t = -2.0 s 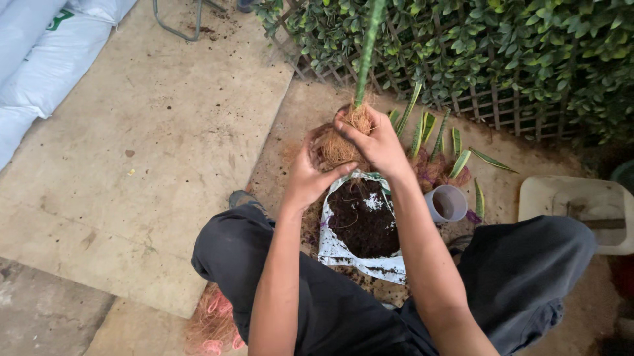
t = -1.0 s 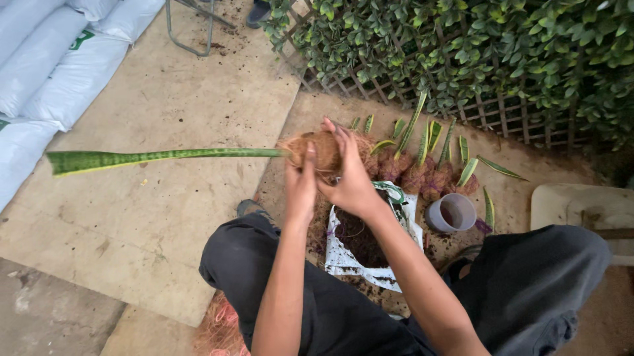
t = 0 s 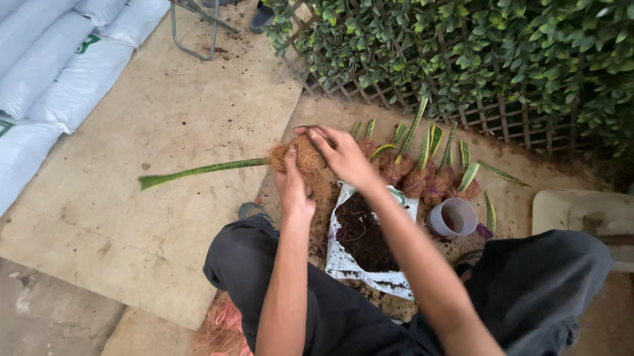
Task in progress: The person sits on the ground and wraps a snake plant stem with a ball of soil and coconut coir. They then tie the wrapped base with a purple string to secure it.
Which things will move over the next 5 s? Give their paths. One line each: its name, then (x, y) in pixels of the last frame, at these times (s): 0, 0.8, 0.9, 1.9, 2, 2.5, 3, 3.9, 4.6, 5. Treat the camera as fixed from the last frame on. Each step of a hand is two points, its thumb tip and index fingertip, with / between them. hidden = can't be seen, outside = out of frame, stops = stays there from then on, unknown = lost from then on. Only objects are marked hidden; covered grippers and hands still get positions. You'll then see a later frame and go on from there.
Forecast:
snake plant with coir-wrapped root ball: (300, 158) (305, 160) (305, 155) (303, 158) (304, 156) (310, 153) (334, 159) (340, 157) (415, 151) (419, 149)
left hand: (291, 152)/(291, 147) (283, 153)/(295, 140) (281, 153)/(297, 142) (300, 155)/(308, 143) (299, 153)/(305, 144) (313, 153)/(297, 136) (356, 163)/(344, 143) (358, 155)/(341, 140) (434, 158)/(421, 144) (437, 155)/(424, 144)
right hand: (308, 133)/(297, 129) (322, 174)/(328, 145) (320, 187)/(329, 155) (315, 158)/(315, 133) (325, 145)/(316, 125) (344, 139)/(322, 128) (359, 154)/(338, 147) (385, 153)/(358, 167) (470, 230)/(463, 238) (444, 246)/(443, 249)

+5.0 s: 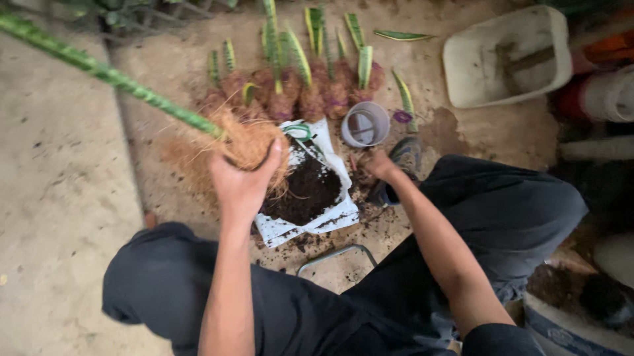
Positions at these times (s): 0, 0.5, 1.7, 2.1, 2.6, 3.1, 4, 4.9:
snake plant with coir-wrapped root ball: (253, 146) (299, 136) (303, 122) (300, 135) (301, 139) (293, 145) (229, 204) (117, 243)
purple string: (402, 117) (402, 117) (402, 117) (399, 121) (394, 123) (406, 82) (271, 176) (224, 170)
left hand: (278, 144)/(256, 131) (320, 141)/(301, 123) (326, 128)/(312, 118) (321, 142)/(307, 127) (324, 143)/(312, 133) (314, 151)/(301, 122) (245, 211)/(217, 169) (119, 241)/(97, 218)
right hand: (360, 166)/(361, 167) (396, 138)/(399, 139) (414, 107)/(415, 112) (398, 127)/(406, 121) (391, 120)/(394, 120) (415, 76)/(413, 77) (299, 186)/(295, 179) (354, 137)/(348, 133)

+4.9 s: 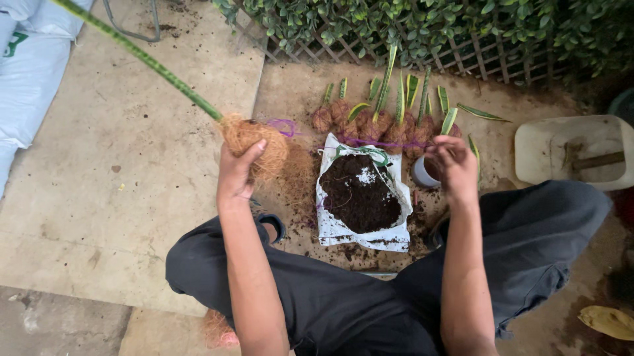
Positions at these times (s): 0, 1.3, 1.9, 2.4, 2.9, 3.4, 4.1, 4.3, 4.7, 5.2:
snake plant with coir-wrapped root ball: (258, 146) (211, 139) (233, 133) (335, 153) (328, 147) (343, 161) (349, 163) (348, 162) (328, 149) (329, 154)
purple string: (332, 139) (306, 122) (270, 119) (367, 151) (372, 150) (370, 144) (380, 166) (380, 165) (385, 153) (358, 147)
left hand: (263, 143)/(253, 126) (206, 133)/(195, 118) (229, 129)/(218, 108) (341, 158)/(336, 114) (340, 151)/(331, 117) (352, 167)/(349, 121) (346, 165)/(369, 136) (349, 161)/(360, 132) (326, 146)/(335, 121) (329, 155)/(339, 128)
right hand: (442, 148)/(439, 142) (571, 136)/(570, 137) (492, 179)/(486, 169) (365, 169)/(371, 135) (406, 156)/(402, 156) (415, 152)/(406, 137) (387, 189)/(379, 164) (395, 177)/(386, 170) (436, 164)/(430, 165) (417, 176)/(420, 160)

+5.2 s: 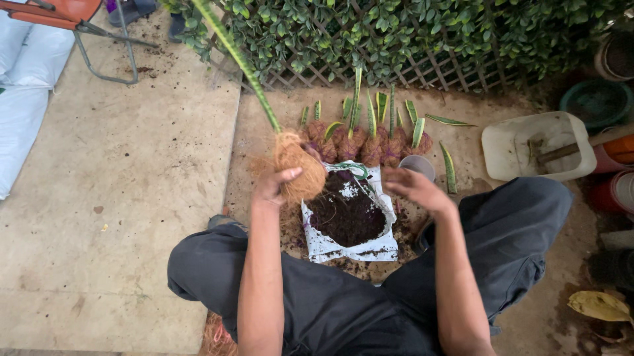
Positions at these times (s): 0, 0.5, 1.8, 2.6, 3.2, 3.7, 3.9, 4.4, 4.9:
snake plant with coir-wrapped root ball: (299, 171) (315, 179) (334, 183) (341, 184) (351, 174) (344, 177) (351, 180) (356, 181) (334, 168)
purple string: (327, 163) (355, 186) (359, 184) (359, 187) (348, 172) (349, 186) (356, 167) (356, 166) (330, 156)
left hand: (299, 172)/(306, 147) (318, 188)/(322, 157) (349, 191)/(343, 170) (344, 168)/(332, 161) (344, 152)/(334, 152) (345, 157)/(341, 147) (352, 166)/(351, 161) (349, 163)/(340, 143) (325, 147)/(317, 144)
right hand: (386, 184)/(387, 169) (364, 185)/(358, 184) (373, 190)/(364, 186) (375, 187)/(367, 190) (347, 199)/(346, 196) (364, 196)/(364, 190) (370, 170)/(378, 163) (356, 153)/(356, 149) (348, 204)/(357, 200)

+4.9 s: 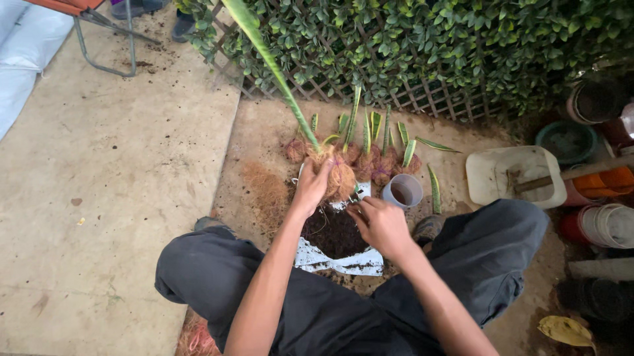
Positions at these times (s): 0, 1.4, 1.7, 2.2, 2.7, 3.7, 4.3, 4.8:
snake plant with coir-wrapped root ball: (336, 178) (321, 214) (309, 203) (322, 223) (361, 210) (346, 176) (336, 163) (339, 162)
purple string: (335, 166) (333, 221) (322, 200) (340, 217) (374, 215) (351, 169) (336, 154) (344, 151)
left hand: (331, 157)/(321, 154) (322, 234)/(336, 206) (307, 225)/(320, 188) (315, 250)/(337, 224) (367, 241)/(364, 171) (347, 178)/(333, 159) (337, 160)/(323, 146) (340, 159)/(329, 146)
right hand: (350, 214)/(359, 211) (425, 121)/(429, 114) (442, 127)/(451, 111) (453, 90)/(456, 86) (356, 146)/(352, 144) (380, 165)/(372, 170) (346, 187)/(344, 185) (359, 195)/(364, 194)

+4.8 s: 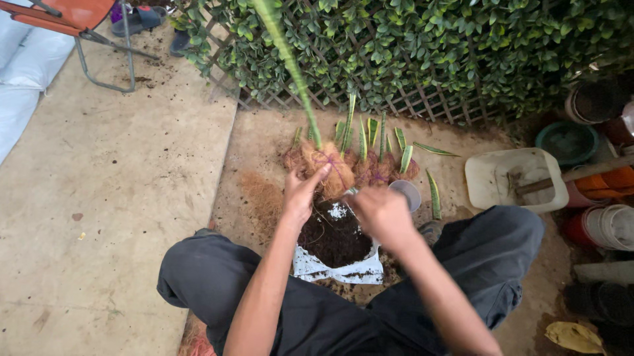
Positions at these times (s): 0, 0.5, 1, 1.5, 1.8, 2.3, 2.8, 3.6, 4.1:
snake plant with coir-wrapped root ball: (330, 171) (353, 189) (332, 179) (343, 181) (341, 189) (334, 217) (325, 214) (302, 172) (339, 185)
purple string: (332, 161) (353, 177) (331, 168) (347, 185) (351, 191) (344, 217) (330, 214) (301, 173) (339, 177)
left hand: (330, 168)/(320, 156) (348, 182)/(335, 170) (341, 181)/(327, 159) (351, 200)/(336, 166) (349, 206)/(339, 172) (333, 232)/(339, 198) (322, 224)/(327, 179) (292, 164)/(294, 156) (348, 195)/(340, 173)
right hand: (348, 204)/(353, 202) (372, 153)/(371, 153) (344, 213)/(349, 210) (386, 190)/(386, 178) (444, 116)/(444, 110) (457, 121)/(450, 116) (426, 114)/(423, 110) (358, 214)/(358, 211) (356, 203)/(359, 192)

